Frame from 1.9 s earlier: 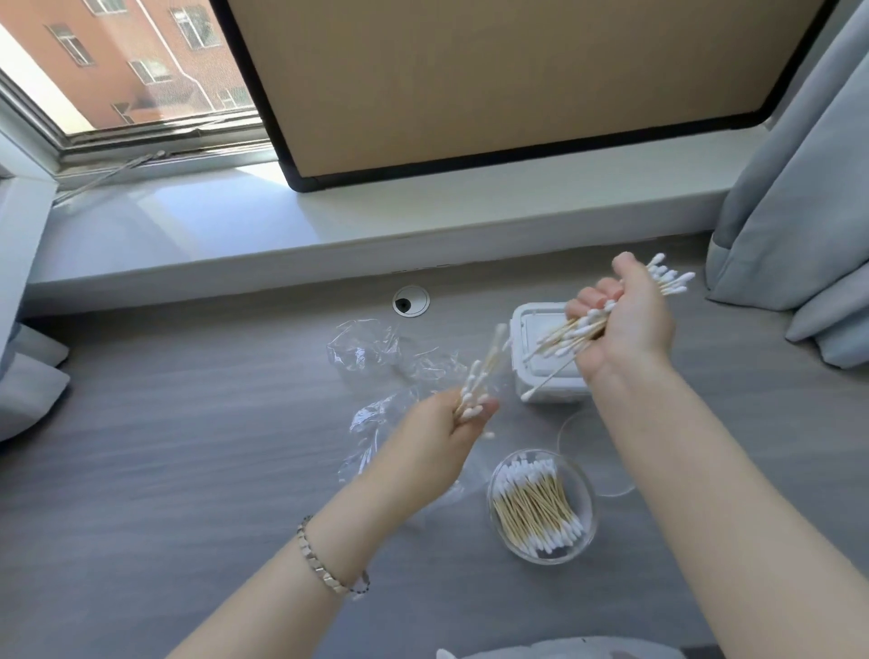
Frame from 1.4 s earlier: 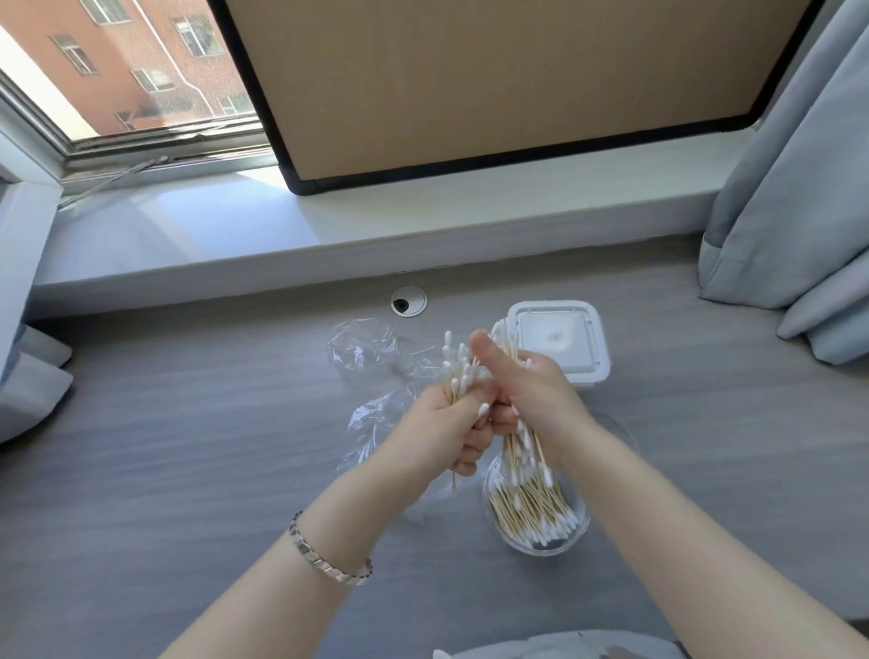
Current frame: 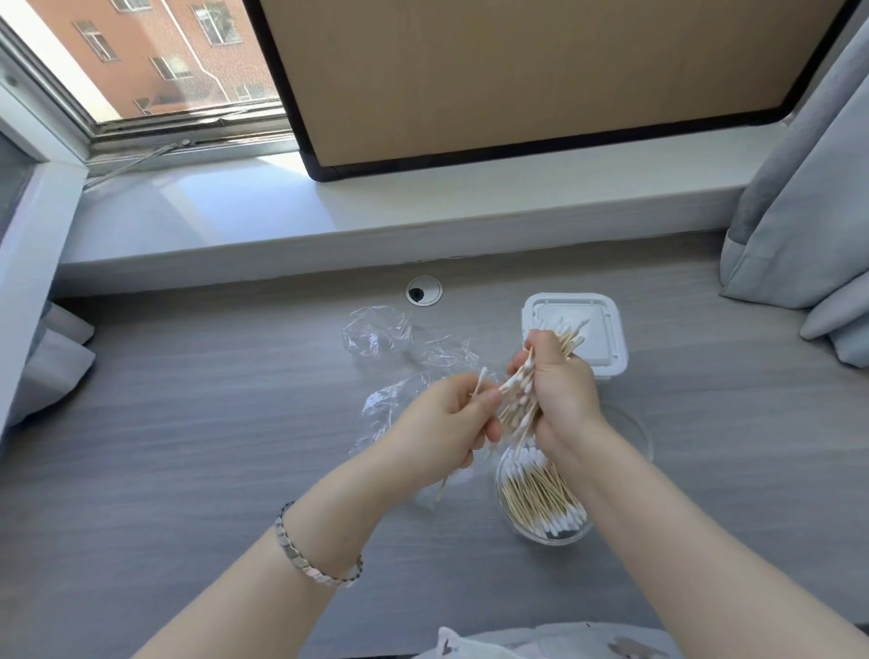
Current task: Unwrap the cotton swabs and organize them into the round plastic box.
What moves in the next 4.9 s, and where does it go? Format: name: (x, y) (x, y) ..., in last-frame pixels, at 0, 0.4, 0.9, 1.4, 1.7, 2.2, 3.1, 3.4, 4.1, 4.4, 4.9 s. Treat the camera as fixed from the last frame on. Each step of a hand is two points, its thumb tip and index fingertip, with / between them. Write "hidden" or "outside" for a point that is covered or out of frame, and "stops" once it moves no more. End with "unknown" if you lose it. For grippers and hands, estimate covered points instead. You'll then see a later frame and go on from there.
large bundle of cotton swabs: (539, 380) (522, 402) (499, 403) (568, 316) (570, 344) (574, 331) (620, 644) (621, 641) (530, 486) (523, 474) (522, 518)
small handful of cotton swabs: (468, 414) (435, 383) hidden hidden hidden hidden hidden hidden hidden hidden hidden
round clear plastic box: (546, 496) (546, 496) (546, 496) (546, 496) (546, 496) (546, 496) (546, 496) (546, 496) (551, 496) (557, 497) (545, 522)
left hand: (497, 389)/(510, 402) (441, 352)/(474, 364) (466, 341)/(502, 358) (502, 327)/(555, 335) (548, 328)/(577, 322) (541, 340)/(587, 343) (617, 552)/(644, 535) (624, 549)/(653, 543) (505, 464)/(505, 455) (511, 463)/(511, 468) (503, 475)/(507, 471)
right hand: (522, 342)/(521, 363) (482, 356)/(495, 374) (454, 388)/(463, 406) (528, 283)/(539, 298) (511, 319)/(558, 278) (509, 314)/(547, 298) (547, 620)/(557, 607) (554, 643)/(564, 621) (525, 487)/(538, 497) (496, 476)/(516, 463) (521, 495)/(517, 495)

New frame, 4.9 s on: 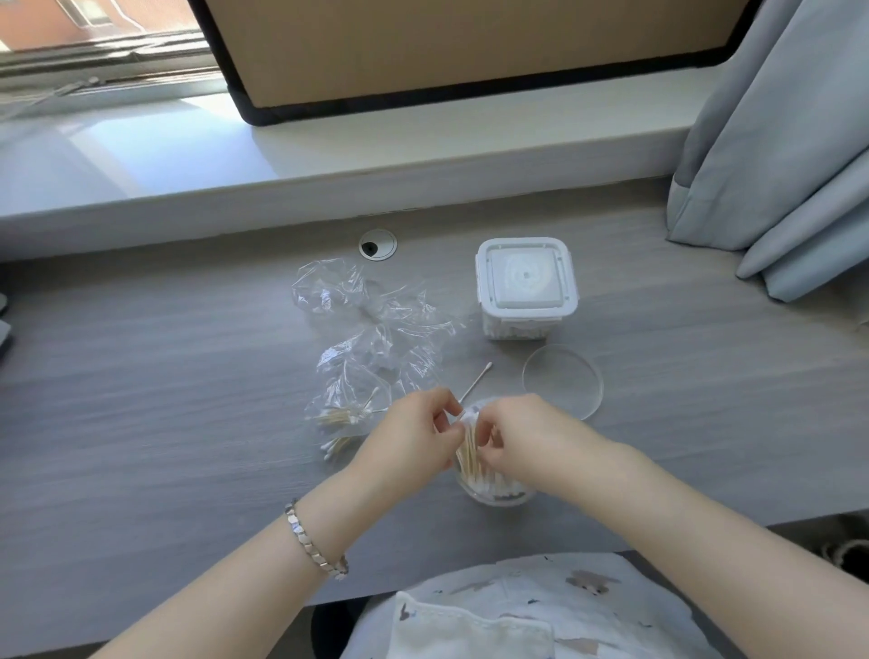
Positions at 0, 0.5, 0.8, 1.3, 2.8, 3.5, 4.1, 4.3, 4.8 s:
small bunch of cotton swabs: (338, 429) (338, 429) (338, 429) hidden (461, 389) (463, 344) (492, 362) (538, 345) (519, 350)
round clear plastic box: (498, 455) (485, 469) (490, 423) (515, 402) stops
clear plastic packaging bag: (353, 412) (353, 412) (353, 412) (353, 412) (473, 389) (461, 354) (480, 359) (440, 379) (349, 433)
single cotton swab: (475, 383) (464, 394) (511, 334) hidden hidden hidden hidden hidden hidden
left hand: (459, 417)/(464, 414) (453, 429)/(459, 425) (447, 398)/(454, 392) (421, 400)/(372, 327) (487, 419)/(463, 403) (426, 299)/(446, 317) (451, 330)/(452, 309) (404, 330)/(396, 320) (458, 354)/(432, 298)
right hand: (476, 434)/(473, 435) (466, 386)/(458, 382) (517, 354)/(504, 346) (487, 387)/(487, 382) (453, 387)/(461, 380) (483, 322)/(481, 335) (473, 337)/(477, 354) (533, 310)/(543, 337) (508, 315)/(522, 338)

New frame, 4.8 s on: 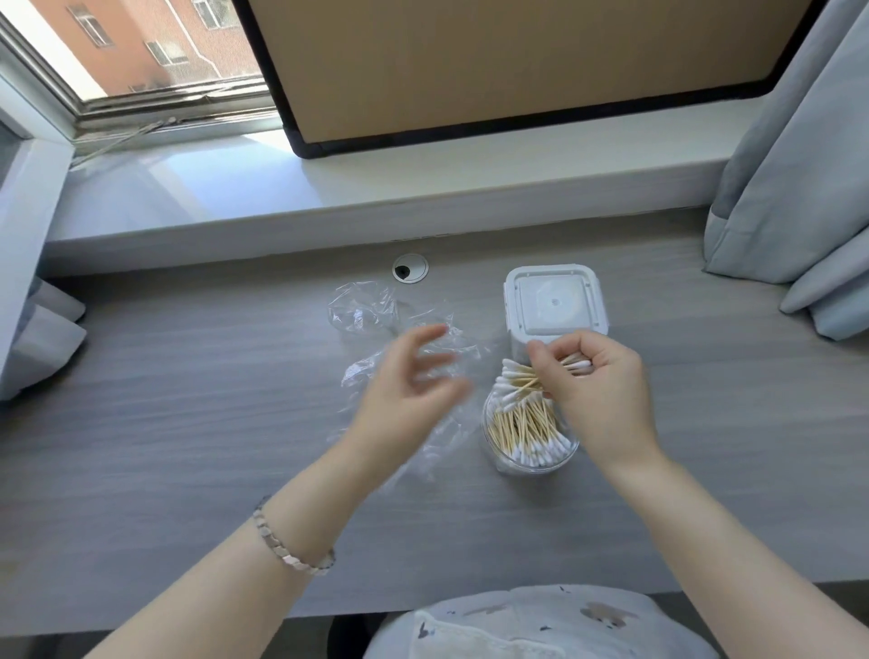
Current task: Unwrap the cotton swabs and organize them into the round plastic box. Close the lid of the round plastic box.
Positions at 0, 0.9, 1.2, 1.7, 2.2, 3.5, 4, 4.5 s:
small bunch of cotton swabs: (540, 376) (570, 357) (550, 372) (565, 414) (553, 418) hidden hidden hidden
round clear plastic lid: (597, 409) (597, 409) (597, 409) (597, 409) (597, 409) (605, 379) (534, 415) (529, 412)
left hand: (477, 379)/(454, 324) (504, 355)/(545, 350) (517, 348)/(565, 353) (540, 446)/(517, 340) (555, 471)/(537, 343) (523, 478)/(491, 362) (532, 478)/(492, 369) (531, 468)/(497, 366)
right hand: (527, 343)/(539, 366) (513, 325)/(538, 357) (481, 360)/(517, 353) (523, 393)/(544, 408) (502, 386)/(528, 406) (633, 399)/(631, 388) (502, 426)/(538, 349) (497, 462)/(511, 388)

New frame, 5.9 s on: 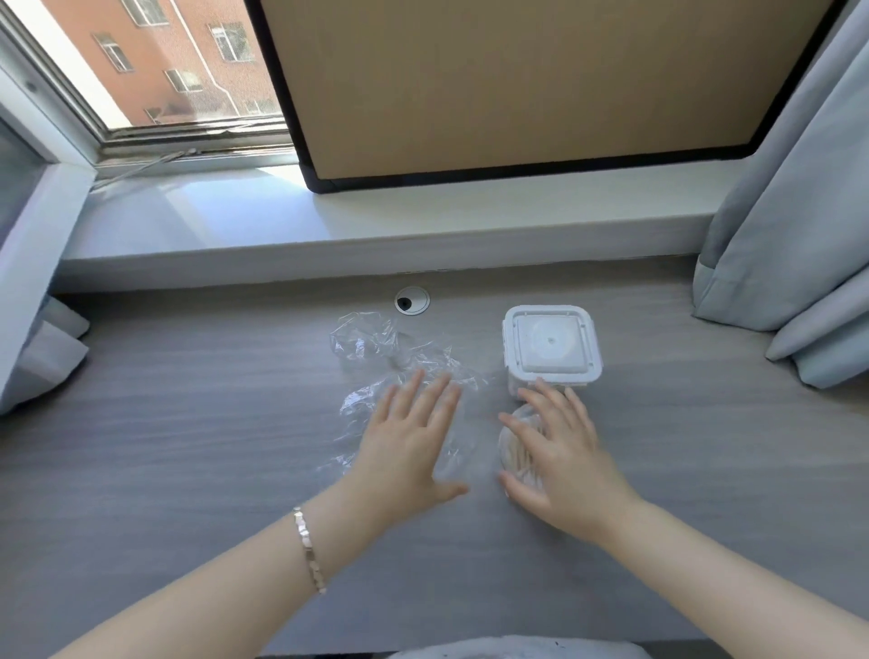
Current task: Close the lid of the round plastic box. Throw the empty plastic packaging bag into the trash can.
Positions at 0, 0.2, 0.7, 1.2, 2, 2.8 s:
clear plastic packaging bag: (373, 459) (373, 459) (301, 396) (326, 329) outside outside
crumpled clear plastic bag: (411, 380) (411, 380) (405, 391) (420, 346) outside outside
small clear plastic wrapper: (364, 338) (364, 338) (364, 338) (359, 321) outside outside
left hand: (475, 476)/(453, 370) (440, 499)/(407, 404) (345, 402)/(347, 397) (342, 339)/(345, 330) outside outside
right hand: (498, 470)/(501, 422) (459, 396)/(457, 355) (427, 395)/(416, 386) (444, 343)/(427, 340) outside outside

